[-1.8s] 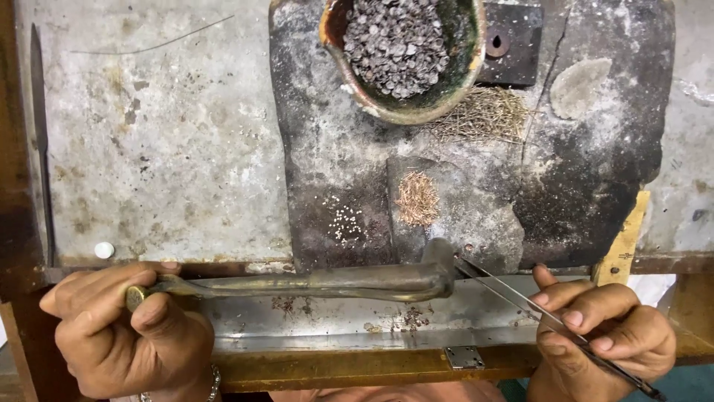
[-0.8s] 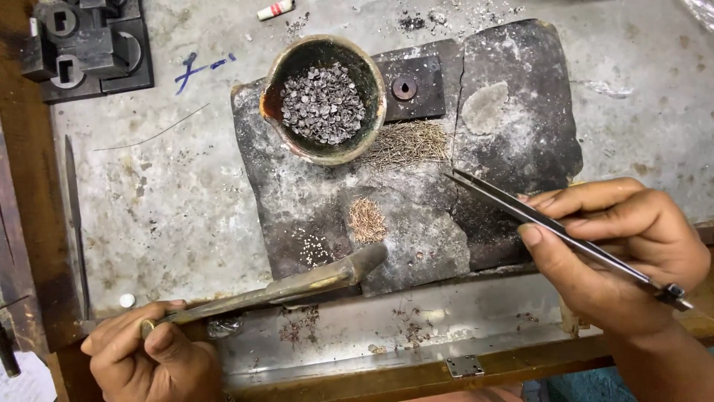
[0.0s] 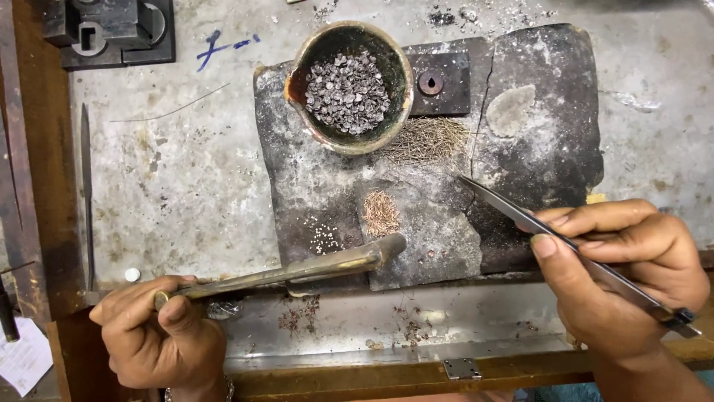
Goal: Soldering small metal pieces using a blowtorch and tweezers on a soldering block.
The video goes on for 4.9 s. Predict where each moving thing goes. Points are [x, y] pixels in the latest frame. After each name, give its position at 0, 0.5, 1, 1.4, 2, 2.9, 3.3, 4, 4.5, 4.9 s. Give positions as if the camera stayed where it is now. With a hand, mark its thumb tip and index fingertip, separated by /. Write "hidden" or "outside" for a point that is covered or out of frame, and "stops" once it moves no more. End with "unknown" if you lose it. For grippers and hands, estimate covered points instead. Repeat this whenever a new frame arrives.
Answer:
brass blowtorch: [284, 274] [283, 277] [282, 279] [282, 280] [284, 279] [293, 281] [309, 287] [320, 293] stops
long steel tweezers: [575, 252] [585, 301] [566, 315] [559, 310] [559, 298] [566, 277] [562, 303] [555, 303] [549, 309] [549, 308]
left hand: [168, 298]/[162, 292] [167, 303]/[158, 296] [167, 302]/[162, 301] [168, 305]/[161, 300] [170, 303]/[161, 297] [179, 303]/[169, 295] [192, 306]/[182, 298] [198, 306]/[197, 293] [200, 312]/[196, 298] [202, 315]/[194, 301]
right hand: [542, 239]/[589, 254] [558, 293]/[610, 305] [534, 317]/[581, 318] [525, 308]/[567, 311] [535, 306]/[582, 301] [540, 278]/[587, 280] [544, 303]/[583, 307] [546, 306]/[581, 314] [539, 308]/[574, 319] [538, 308]/[574, 319]

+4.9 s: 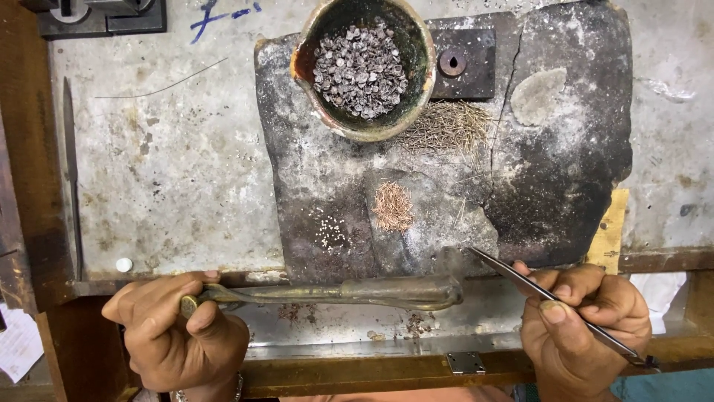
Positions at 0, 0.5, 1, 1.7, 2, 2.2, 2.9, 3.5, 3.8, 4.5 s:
brass blowtorch: [326, 294] [327, 293] [328, 294] [329, 292] [329, 292] [329, 291] [297, 290] [287, 287] [286, 283] [289, 281]
long steel tweezers: [563, 307] [563, 306] [563, 306] [562, 305] [563, 305] [562, 305] [564, 304] [527, 368] [593, 333] [556, 321]
left hand: [199, 313]/[190, 296] [200, 312]/[191, 295] [195, 307]/[192, 293] [200, 309]/[191, 293] [203, 308]/[192, 292] [201, 309]/[191, 291] [167, 313]/[155, 298] [162, 313]/[150, 304] [159, 313]/[146, 304] [164, 310]/[146, 302]
right hand: [551, 306]/[590, 319] [552, 307]/[590, 320] [554, 307]/[592, 320] [551, 308]/[590, 320] [552, 307]/[591, 319] [553, 306]/[591, 320] [553, 307]/[592, 318] [492, 365]/[524, 367] [576, 342]/[638, 358] [533, 313]/[579, 338]

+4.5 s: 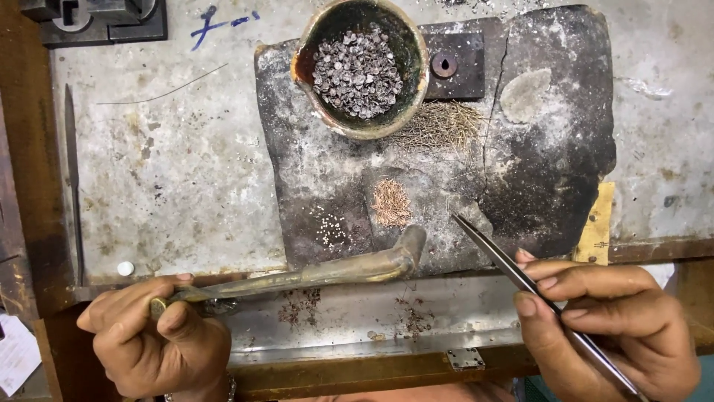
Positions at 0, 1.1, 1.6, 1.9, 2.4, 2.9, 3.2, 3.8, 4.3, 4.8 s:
brass blowtorch: [292, 279] [310, 275] [328, 276] [329, 279] [326, 277] [333, 278] [337, 280] [340, 290] stops
long steel tweezers: [551, 307] [545, 317] [592, 296] [582, 294] [581, 294] [584, 291] [576, 290] [569, 291] stops
thin metal pin: [451, 209] hidden hidden [464, 235] [461, 240] hidden hidden hidden hidden hidden
left hand: [171, 308]/[151, 302] [187, 302]/[174, 301] [209, 295]/[198, 290] [211, 296]/[200, 290] [210, 299]/[195, 290] [214, 294]/[204, 286] [214, 294]/[207, 282] [213, 304]/[206, 289] stops
right hand: [529, 300]/[574, 322] [549, 373]/[601, 369] [578, 293]/[629, 304] [564, 292]/[612, 301] [562, 293]/[613, 301] [564, 287]/[615, 299] [559, 290]/[611, 302] [555, 293]/[604, 302] stops

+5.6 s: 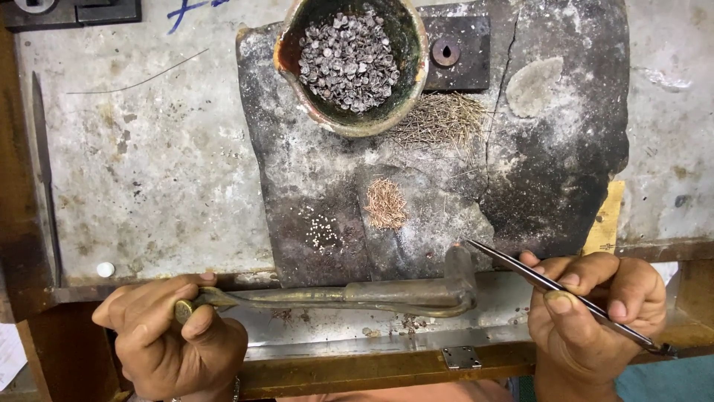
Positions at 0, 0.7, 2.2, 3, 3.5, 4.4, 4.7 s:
brass blowtorch: [332, 297] [333, 295] [304, 287] [317, 293] [295, 292] [323, 291] [326, 291]
long steel tweezers: [570, 297] [569, 295] [576, 310] [569, 304] [565, 305] [574, 309] [570, 302]
left hand: [197, 317]/[181, 297] [196, 310]/[184, 295] [166, 315]/[148, 303] [185, 314]/[169, 294] [156, 307]/[159, 293] [189, 309]/[175, 295] [191, 307]/[175, 292]
right hand: [555, 298]/[607, 310] [557, 297]/[608, 309] [569, 306]/[610, 309] [554, 304]/[607, 308] [555, 301]/[608, 309] [561, 304]/[614, 309] [556, 301]/[610, 310]

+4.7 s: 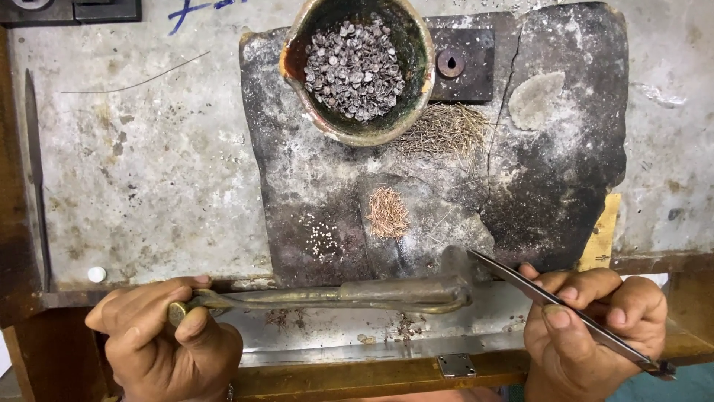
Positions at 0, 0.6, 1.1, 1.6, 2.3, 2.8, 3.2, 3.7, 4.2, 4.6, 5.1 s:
brass blowtorch: [328, 297] [335, 299] [332, 303] [338, 303] [317, 307] [357, 319] [340, 284] [334, 291] [352, 298] stops
left hand: [191, 312]/[174, 297] [191, 312]/[177, 297] [181, 306]/[179, 296] [191, 311]/[182, 298] [164, 319]/[154, 314] [214, 314]/[204, 307] [204, 309]/[188, 293] [190, 313]/[179, 299] [203, 309]/[188, 301] [203, 314]/[186, 300] [209, 313]/[188, 300]
right hand: [556, 309]/[609, 319] [558, 309]/[612, 316] [555, 311]/[610, 321] [554, 315]/[608, 328] [551, 314]/[601, 336] [555, 312]/[604, 334] [554, 318]/[607, 336] [554, 315]/[610, 333] [556, 321]/[605, 342] stops

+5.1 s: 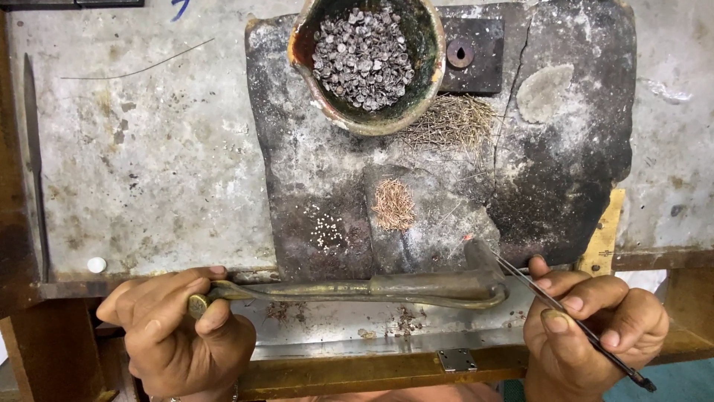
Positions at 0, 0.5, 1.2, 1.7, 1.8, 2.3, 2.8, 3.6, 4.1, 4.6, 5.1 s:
brass blowtorch: [357, 290] [345, 292] [312, 290] [306, 292] [303, 294] [284, 292] [286, 283] [281, 286] [282, 285] [312, 280] [312, 295]
long steel tweezers: [571, 318] [571, 319] [561, 314] [564, 321] [558, 322] [524, 381] [623, 319] [605, 241] [606, 211] [605, 326] [572, 299]
left hand: [211, 305]/[189, 292] [196, 311]/[180, 293] [154, 314]/[146, 302] [151, 318]/[137, 306] [150, 321]/[137, 308] [138, 320]/[134, 302] [141, 319]/[132, 299] [131, 322]/[133, 300] [134, 321]/[143, 299] [163, 317]/[145, 306] [168, 309]/[155, 292]
right hand: [556, 318]/[605, 339] [556, 316]/[605, 338] [550, 322]/[602, 337] [560, 329]/[610, 345] [548, 329]/[599, 343] outside [614, 323]/[664, 311] [637, 283]/[644, 243] [631, 224]/[601, 215] [608, 342]/[669, 341] [557, 293]/[603, 305]

